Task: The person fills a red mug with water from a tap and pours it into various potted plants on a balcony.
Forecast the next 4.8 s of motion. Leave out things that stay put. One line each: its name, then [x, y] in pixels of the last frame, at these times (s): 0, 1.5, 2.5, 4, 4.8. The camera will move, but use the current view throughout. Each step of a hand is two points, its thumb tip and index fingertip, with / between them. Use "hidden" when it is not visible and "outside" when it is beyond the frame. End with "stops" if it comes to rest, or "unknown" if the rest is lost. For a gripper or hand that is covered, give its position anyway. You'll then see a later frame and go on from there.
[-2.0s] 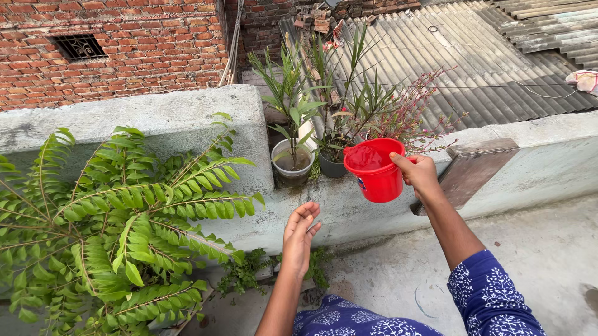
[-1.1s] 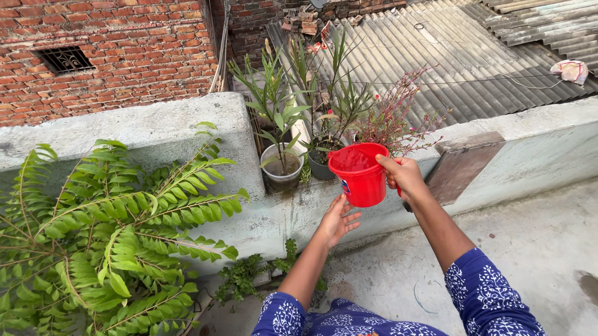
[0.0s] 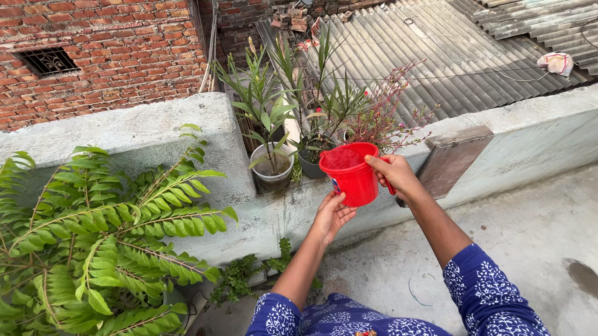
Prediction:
red plastic mug: [351, 174] [408, 191] [427, 144] [425, 137] [432, 138]
left hand: [341, 193]/[342, 188] [379, 222]/[370, 204] [351, 224]/[345, 206] [340, 220]/[337, 205] [345, 225]/[342, 210]
right hand: [369, 157]/[375, 168] [439, 191]/[442, 204] [458, 127]/[467, 145] [452, 114]/[460, 132] [459, 114]/[466, 130]

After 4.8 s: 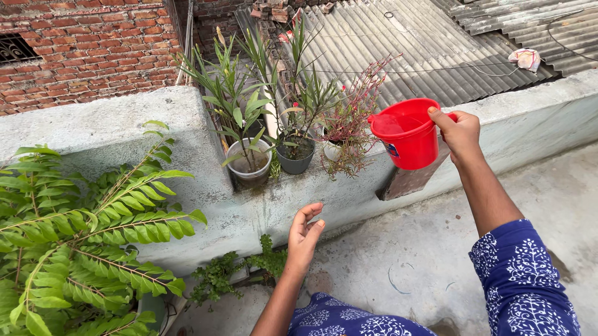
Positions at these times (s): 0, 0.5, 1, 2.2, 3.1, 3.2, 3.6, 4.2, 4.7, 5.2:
red plastic mug: [407, 133] [408, 133] [406, 131] [400, 132] stops
left hand: [322, 223]/[319, 206] [316, 222]/[313, 207] [312, 220]/[311, 206] [302, 215]/[304, 206] [294, 216]/[295, 208] [293, 217]/[295, 208] [295, 218]/[296, 210] [294, 224]/[295, 215] stops
right hand: [433, 109]/[440, 125] [434, 108]/[439, 123] [430, 106]/[437, 121] [422, 107]/[427, 120] [416, 105]/[421, 117] stops

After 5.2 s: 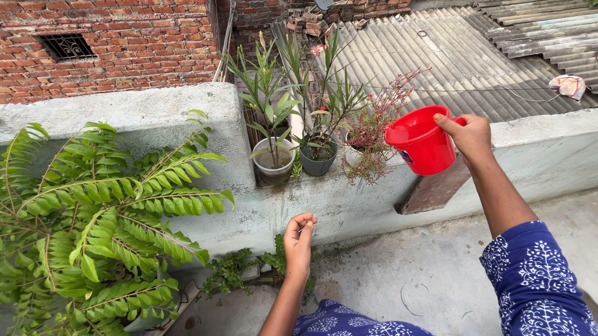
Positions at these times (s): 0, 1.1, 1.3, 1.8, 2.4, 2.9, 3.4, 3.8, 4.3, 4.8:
red plastic mug: [422, 140] [374, 160] [366, 156] [357, 153] [360, 180] [319, 256] [300, 286] [298, 276] [308, 259] [319, 244]
left hand: [310, 224]/[311, 216] [312, 239]/[311, 230] [308, 244]/[306, 235] [307, 249]/[303, 241] [298, 265]/[296, 257] outside/[206, 326] outside [236, 323]/[238, 316] [261, 290]/[261, 286] [281, 287]/[281, 279]
right hand: [439, 117]/[444, 126] [395, 141]/[399, 147] [377, 139]/[380, 143] [368, 133]/[371, 137] [389, 157]/[396, 169] [354, 245]/[368, 260] [328, 277]/[338, 286] [321, 271]/[329, 279] [325, 256]/[329, 263] [332, 248]/[336, 255]

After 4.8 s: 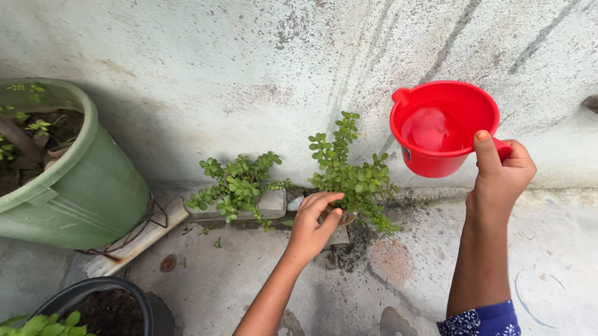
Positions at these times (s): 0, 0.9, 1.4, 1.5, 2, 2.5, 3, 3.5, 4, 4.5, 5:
red plastic mug: [443, 128] [423, 177] [411, 180] [409, 179] [412, 174] [407, 175] [400, 175] stops
left hand: [337, 214]/[339, 199] [336, 232]/[327, 202] [339, 225]/[332, 195] [344, 226]/[340, 198] [344, 225]/[359, 217] [363, 221]/[379, 204] [337, 211]/[339, 178] [319, 207]/[314, 174] [330, 211]/[324, 176] stops
right hand: [484, 133]/[486, 155] [454, 156]/[461, 173] [429, 159]/[438, 173] [429, 159]/[438, 172] [438, 152]/[445, 172] [429, 152]/[438, 171] [419, 152]/[428, 169] [418, 153]/[427, 170] stops

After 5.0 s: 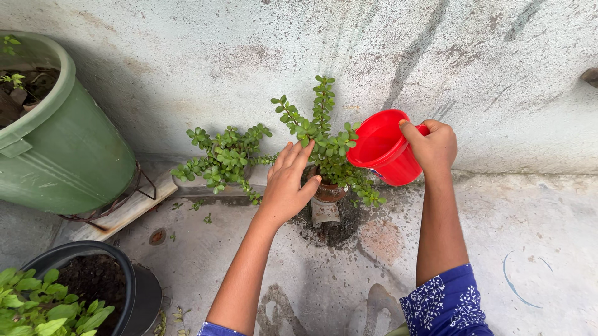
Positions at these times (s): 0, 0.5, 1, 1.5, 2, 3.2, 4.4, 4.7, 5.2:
red plastic mug: [385, 147] [382, 147] [381, 145] [388, 147] [394, 149] [289, 141] [216, 119] [229, 127] [252, 123]
left hand: [319, 179]/[311, 142] [317, 178]/[307, 140] [325, 181]/[313, 141] [326, 180]/[312, 139] [324, 186]/[315, 143] [178, 153]/[166, 140] [154, 171]/[152, 163] [161, 180]/[155, 171] [182, 173]/[160, 152]
right hand: [404, 124]/[412, 139] [401, 124]/[409, 139] [397, 123]/[407, 141] [404, 123]/[414, 140] [409, 125]/[420, 141] [342, 136]/[343, 134] [235, 108]/[240, 104] [244, 109]/[249, 103] [261, 107]/[271, 102]

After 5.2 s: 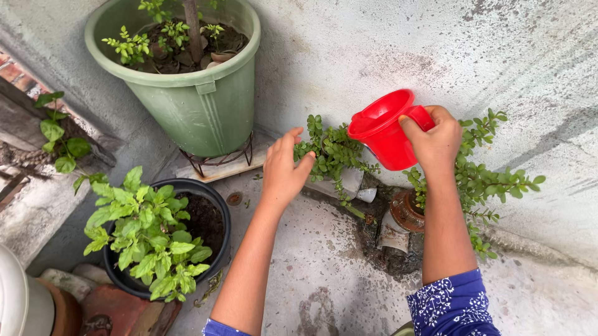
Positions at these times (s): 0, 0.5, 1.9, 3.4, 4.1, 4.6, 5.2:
red plastic mug: [387, 130] [378, 136] [374, 140] [374, 136] [370, 137] [374, 137] [378, 138]
left hand: [310, 155]/[298, 128] [312, 154]/[301, 131] [314, 157]/[308, 140] [317, 161]/[312, 144] [317, 162]/[312, 146] [315, 161]/[312, 147] [325, 167]/[321, 151]
right hand: [405, 118]/[416, 116] [396, 121]/[407, 119] [389, 125]/[400, 120] [386, 125]/[397, 119] [382, 125]/[394, 119] [386, 125]/[399, 118] [391, 126]/[403, 119]

